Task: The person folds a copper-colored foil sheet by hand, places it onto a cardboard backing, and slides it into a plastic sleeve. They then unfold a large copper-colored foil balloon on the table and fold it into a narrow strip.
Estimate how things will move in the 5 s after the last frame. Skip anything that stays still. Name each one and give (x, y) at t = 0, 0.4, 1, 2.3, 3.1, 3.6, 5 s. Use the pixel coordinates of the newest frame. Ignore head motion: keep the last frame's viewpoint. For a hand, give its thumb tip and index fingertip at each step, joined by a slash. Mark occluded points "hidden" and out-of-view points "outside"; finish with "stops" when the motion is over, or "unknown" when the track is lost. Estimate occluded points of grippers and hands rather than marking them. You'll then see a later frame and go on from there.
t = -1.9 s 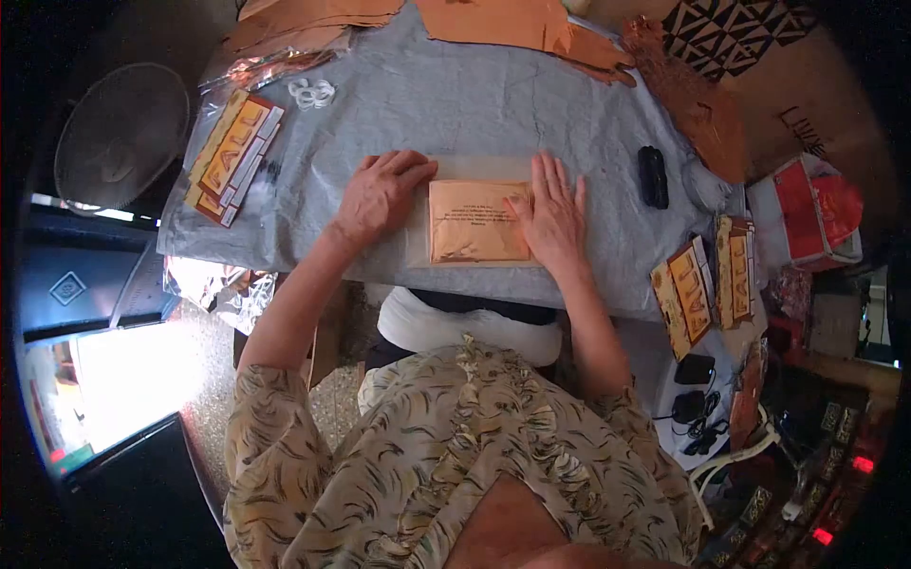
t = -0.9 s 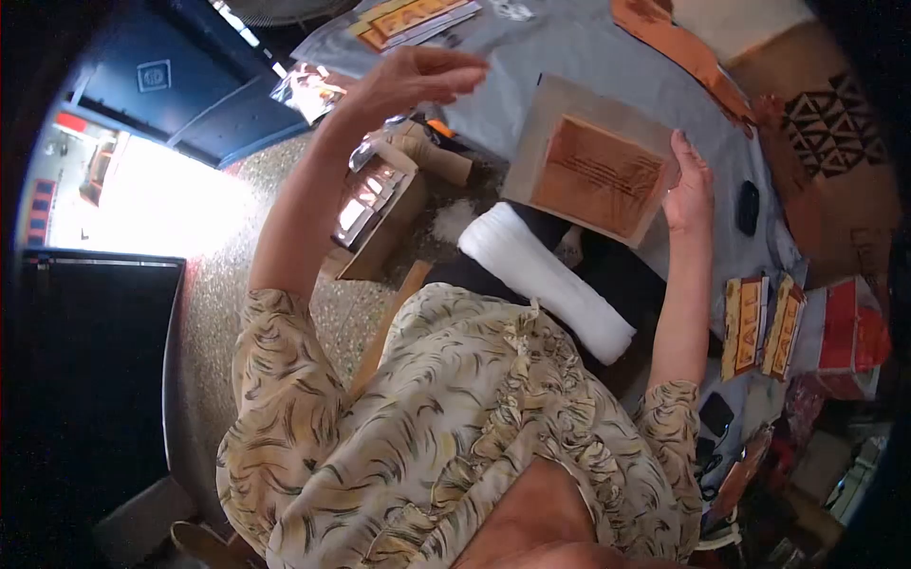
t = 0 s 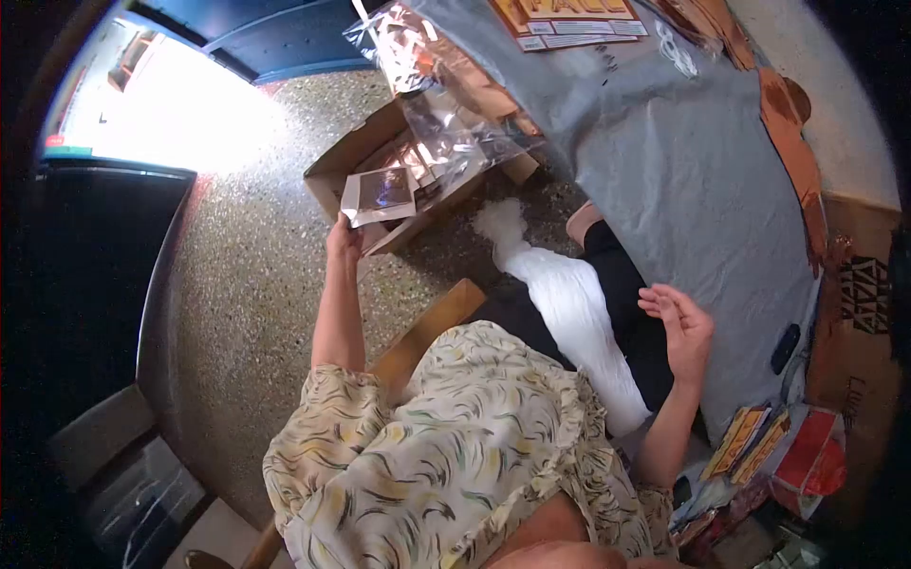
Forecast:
copper foil letter A balloon: hidden hidden (853, 356) (857, 376) (784, 258) (758, 231) (797, 181)
left hand: (339, 207)/(351, 205) (387, 215)/(389, 219) (785, 317)/(788, 317) (840, 360)/(846, 363) (710, 236)/(731, 226) (730, 190)/(745, 159) (722, 25)/(719, 19)
right hand: (665, 295)/(654, 282) (671, 331)/(665, 316) (794, 398)/(794, 393) (837, 409)/(855, 430) (729, 303)/(731, 288) (750, 315)/(771, 284) (780, 129)/(794, 106)

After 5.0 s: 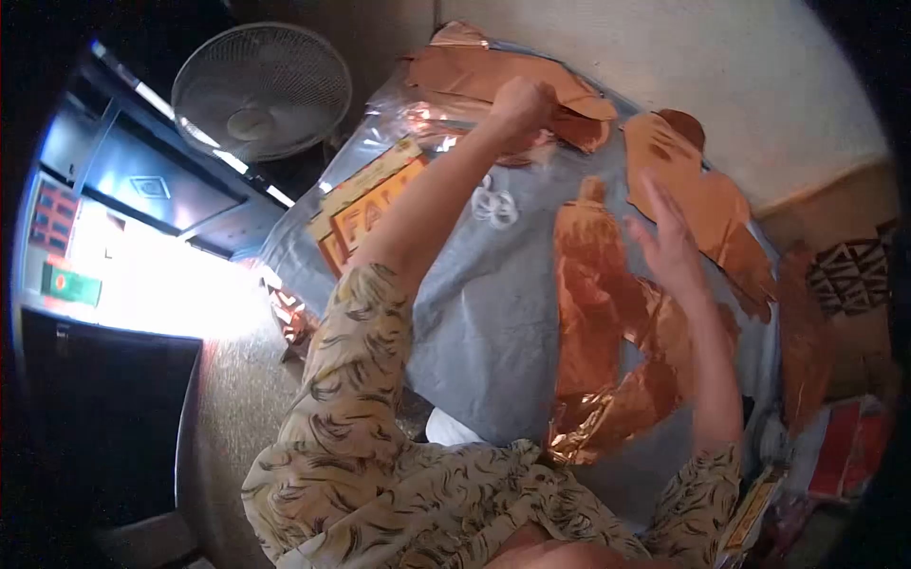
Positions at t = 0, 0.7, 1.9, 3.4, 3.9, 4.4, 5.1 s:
copper foil letter A balloon: (609, 341) (609, 341) (609, 341) (610, 386) (591, 258) (593, 260) (560, 339)
copper foil balloon: (491, 78) (507, 75) (526, 78) (676, 306) (635, 362) (612, 366) (601, 392)
left hand: (547, 115)/(544, 106) (556, 109)/(536, 110) (565, 108)/(557, 98) (599, 319)/(621, 274) (592, 343)/(604, 295) (590, 346)/(596, 301) (534, 421)/(556, 391)
right hand: (630, 220)/(645, 174) (564, 113)/(576, 112) (572, 111)/(577, 113) (662, 447)/(667, 441) (616, 425)/(644, 384) (624, 398)/(651, 365) (627, 385)/(649, 355)

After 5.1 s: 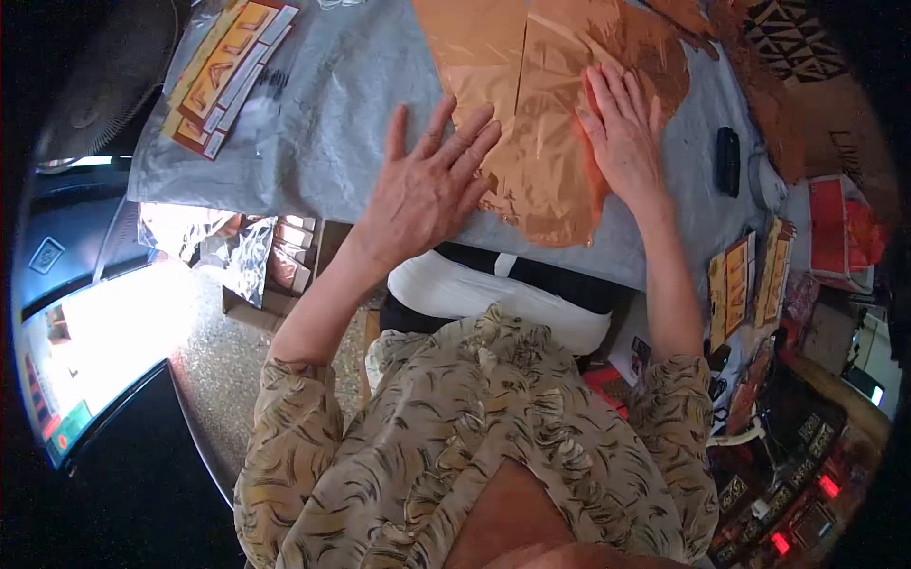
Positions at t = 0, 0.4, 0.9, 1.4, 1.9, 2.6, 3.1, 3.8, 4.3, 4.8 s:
copper foil letter A balloon: (470, 64) (459, 40) (451, 30) (439, 26) (447, 6) outside stops
copper foil balloon: (555, 128) (545, 120) (537, 124) (525, 123) (538, 109) (522, 108) (567, 91) (538, 102) stops
left hand: (485, 181)/(494, 127) (476, 192)/(487, 133) (468, 130)/(470, 72) (468, 128)/(470, 70) (499, 120)/(505, 61) (607, 5)/outside outside outside outside outside
right hand: (583, 112)/(594, 69) (564, 106)/(577, 60) (562, 114)/(571, 67) (552, 99)/(562, 56) (557, 103)/(568, 54) (564, 101)/(592, 54) (571, 102)/(609, 59) (650, 21)/outside outside outside

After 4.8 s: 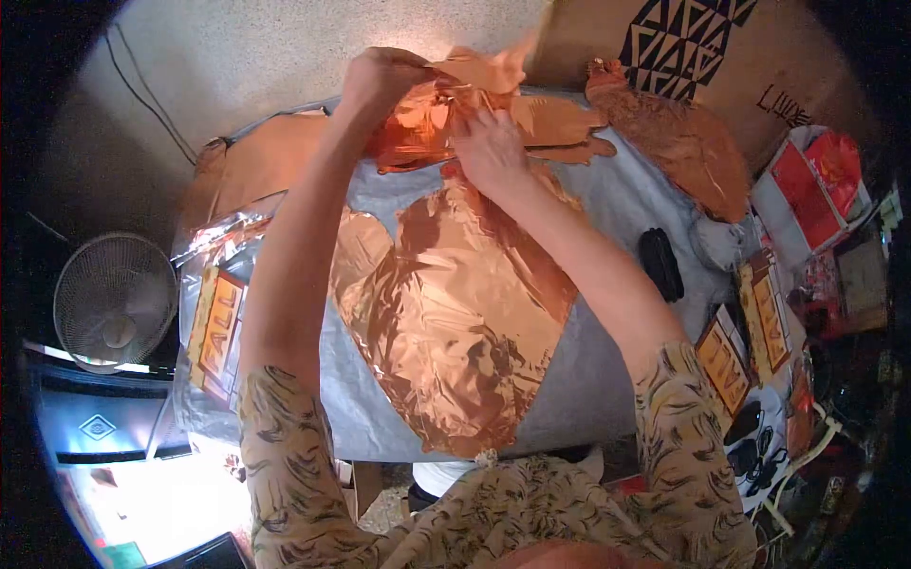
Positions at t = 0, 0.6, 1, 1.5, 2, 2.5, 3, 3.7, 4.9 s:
copper foil balloon: (448, 78) (316, 48) (520, 165) (507, 404) (458, 374) (440, 360) (436, 364) (432, 381) (427, 368)
left hand: (425, 73)/(421, 68) (280, 25)/(287, 18) (390, 91)/(394, 81) (440, 326)/(452, 312) (406, 342)/(402, 323) (406, 342)/(404, 321) (403, 342)/(404, 321) (402, 344)/(397, 311) (406, 343)/(398, 316)
right hand: (451, 143)/(458, 121) (475, 124)/(492, 86) (514, 86)/outside (566, 391)/(558, 377) (527, 388)/(507, 381) (498, 334)/(491, 290) (489, 335)/(478, 292) (475, 334)/(462, 293) (473, 336)/(463, 294)

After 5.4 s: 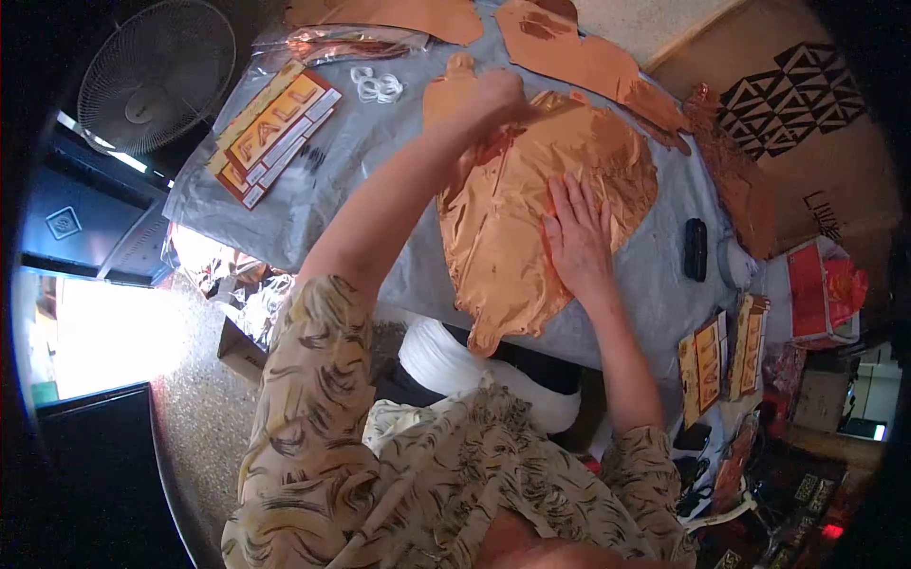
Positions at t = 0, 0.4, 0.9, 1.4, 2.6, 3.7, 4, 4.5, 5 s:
copper foil letter A balloon: (446, 97) (446, 97) (446, 97) (446, 97) (451, 151) (515, 203) (539, 184) stops
copper foil balloon: (530, 211) (528, 211) (526, 213) (525, 212) (523, 214) (549, 222) stops
left hand: (532, 108)/(507, 101) (539, 97)/(519, 93) (528, 99)/(523, 96) (531, 100)/(524, 99) (510, 98)/(501, 84) (526, 168)/(519, 125) (508, 167)/(526, 134) (511, 178)/(526, 139) (515, 178)/(533, 145)

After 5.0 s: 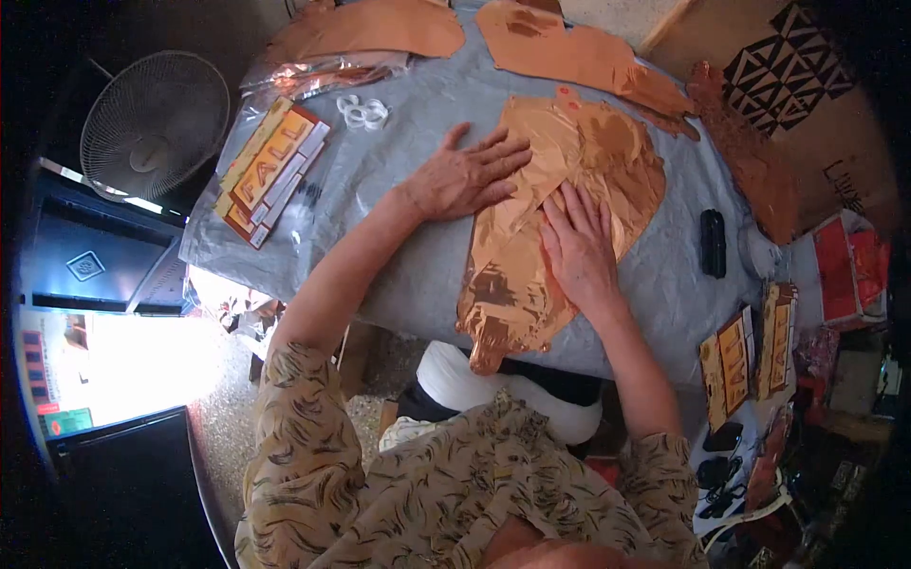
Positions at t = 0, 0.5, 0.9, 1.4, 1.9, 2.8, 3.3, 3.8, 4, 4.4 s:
copper foil letter A balloon: (527, 192) (521, 206) (513, 223) (512, 232) (515, 210) (518, 200) (524, 208) (546, 188) stops
copper foil balloon: (547, 228) (550, 240) (541, 243) (537, 241) (539, 239) (552, 238) (557, 238) (577, 221) stops
left hand: (509, 191)/(525, 153) (509, 197)/(526, 159) (516, 213)/(523, 159) (515, 223)/(523, 161) (516, 226)/(529, 158) (504, 308)/(521, 231) (549, 187)/(555, 138) (550, 193)/(556, 140) (553, 193)/(563, 143) (553, 192)/(567, 151)
right hand: (548, 228)/(551, 197) (510, 295)/(494, 267) (496, 323)/(469, 303) (484, 342)/(456, 321) (546, 190)/(543, 159) (546, 196)/(545, 165) (547, 197)/(551, 164) (640, 134)/(645, 119) (631, 126)/(643, 124) (626, 120)/(640, 122)

